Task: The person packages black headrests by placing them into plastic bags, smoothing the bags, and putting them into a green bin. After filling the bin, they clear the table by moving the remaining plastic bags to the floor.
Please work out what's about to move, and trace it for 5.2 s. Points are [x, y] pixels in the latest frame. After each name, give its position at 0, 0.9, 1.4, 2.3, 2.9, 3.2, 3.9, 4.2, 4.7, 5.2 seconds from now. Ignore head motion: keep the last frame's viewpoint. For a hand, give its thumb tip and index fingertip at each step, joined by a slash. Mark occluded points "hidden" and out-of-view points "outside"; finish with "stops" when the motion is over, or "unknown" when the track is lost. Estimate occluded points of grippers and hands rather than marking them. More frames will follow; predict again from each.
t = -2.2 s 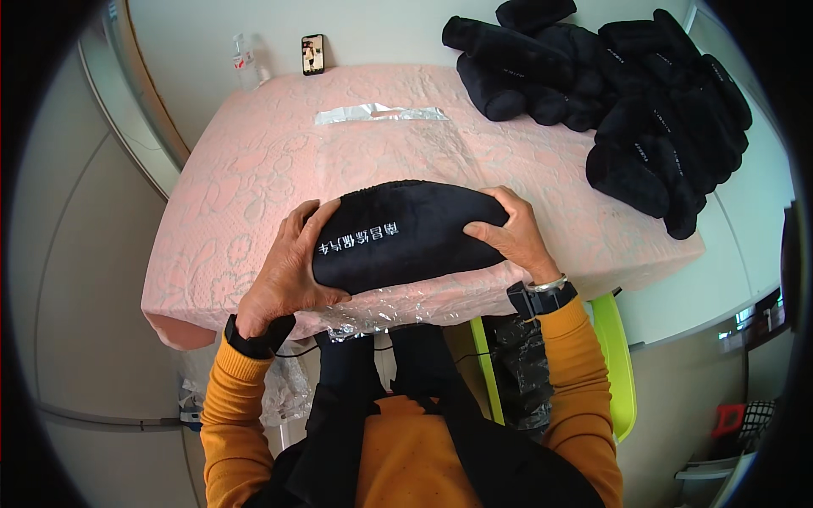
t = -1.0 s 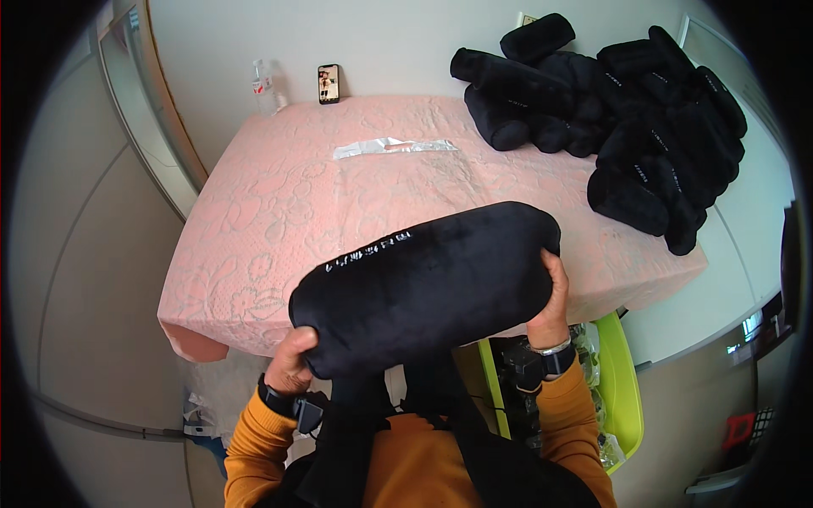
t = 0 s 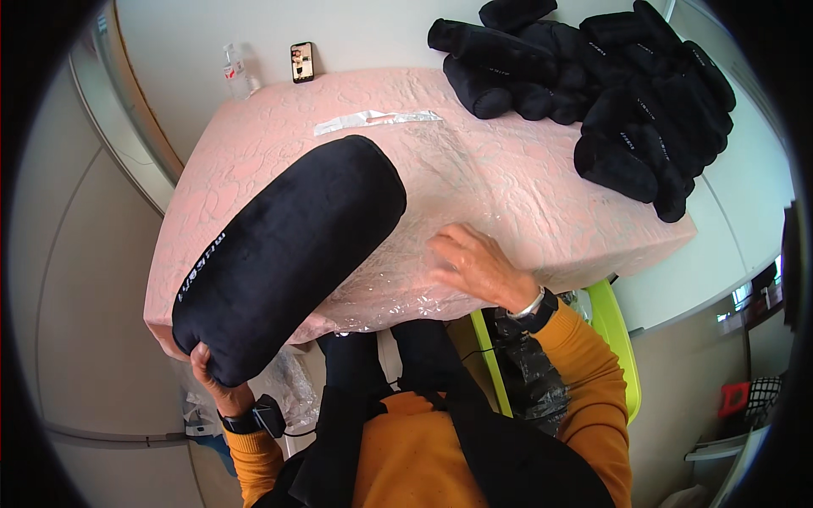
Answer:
black headrest with white lettering: [290, 254] [304, 334] [312, 288] [372, 200] [367, 201] [368, 204] [365, 204] [348, 199] [476, 222] [595, 343]
clear plastic bag with white header: [406, 229] [385, 212] [377, 193] [380, 204] [369, 206] [369, 209] [357, 210] [342, 204] [455, 221] [608, 339]
left hand: [196, 348]/[199, 326] [215, 399]/[203, 351] [271, 386]/[214, 341] [344, 282]/[298, 243] [334, 272]/[302, 222] [310, 311]/[291, 264] [320, 296]/[312, 192] [311, 280]/[300, 199] [385, 291]/[367, 211] [518, 378]/[567, 351]
right hand: [446, 259]/[441, 244] [409, 218]/[397, 201] [392, 177]/[381, 172] [362, 301]/[346, 288] [341, 193]/[342, 164] [339, 195]/[344, 167] [367, 163]/[374, 136] [401, 190]/[434, 139] [465, 304]/[520, 242] [594, 358]/[610, 342]

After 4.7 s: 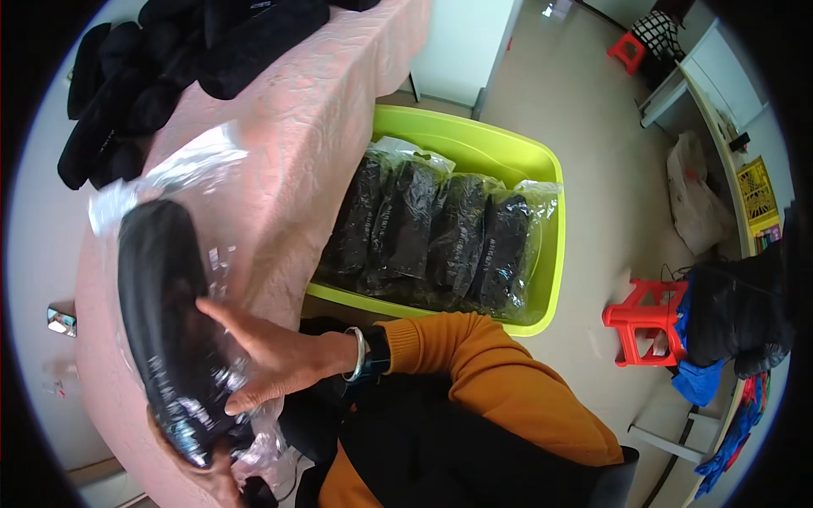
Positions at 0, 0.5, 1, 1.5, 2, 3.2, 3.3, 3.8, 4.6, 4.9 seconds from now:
black headrest with white lettering: [171, 330] [404, 216] [514, 247] [524, 248] [524, 246] hidden hidden hidden hidden hidden
clear plastic bag with white header: [184, 317] [396, 205] [510, 235] [519, 237] [520, 240] hidden hidden hidden hidden hidden
left hand: [213, 443]/[151, 417] [377, 339]/[374, 278] [351, 383]/[352, 344] [339, 391]/[335, 355] [335, 394]/[329, 362] [295, 454]/[272, 442] [311, 473]/[295, 466] [358, 467]/[365, 465] [362, 475]/[368, 475] [388, 471]/[397, 471]
right hand: [232, 407]/[198, 297] [418, 234]/[428, 180] [522, 248]/[532, 233] [518, 249]/[539, 212] [512, 251]/[536, 221] [303, 248]/[269, 226] [238, 344]/[194, 351] [219, 420]/[183, 442] [227, 469]/[174, 451] [212, 463]/[182, 458]

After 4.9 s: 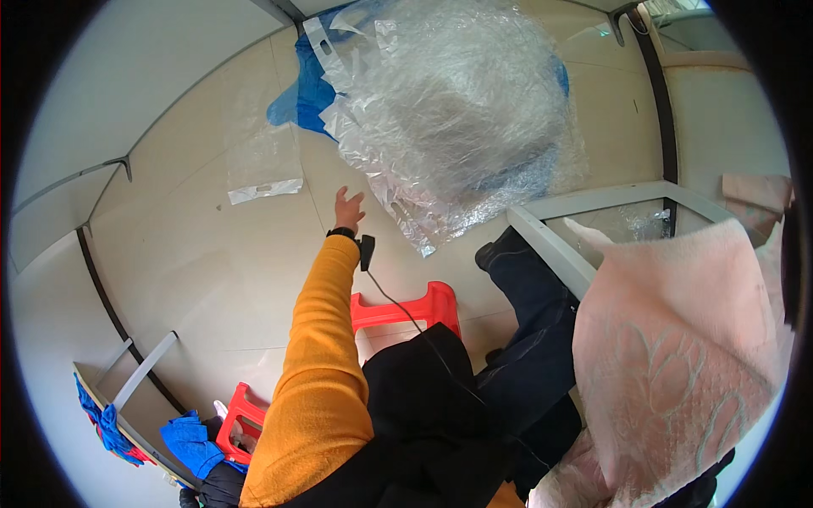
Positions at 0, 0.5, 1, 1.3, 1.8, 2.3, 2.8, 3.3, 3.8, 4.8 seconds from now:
clear plastic bag with white header: [263, 142] [263, 142] [252, 143] [279, 171] [299, 171] [503, 269] hidden [694, 463] [657, 453] [649, 442]
left hand: [364, 191]/[348, 184] [316, 218]/[305, 206] [312, 214]/[300, 203] [341, 224]/[327, 207] [352, 231]/[334, 211] [476, 417]/[499, 376] unknown
right hand: [618, 492]/[654, 482] [611, 503]/[633, 495] outside outside [618, 485]/[659, 482] [573, 489]/[650, 495] outside outside/[646, 503] [635, 494]/[650, 504] [585, 505]/[615, 483]

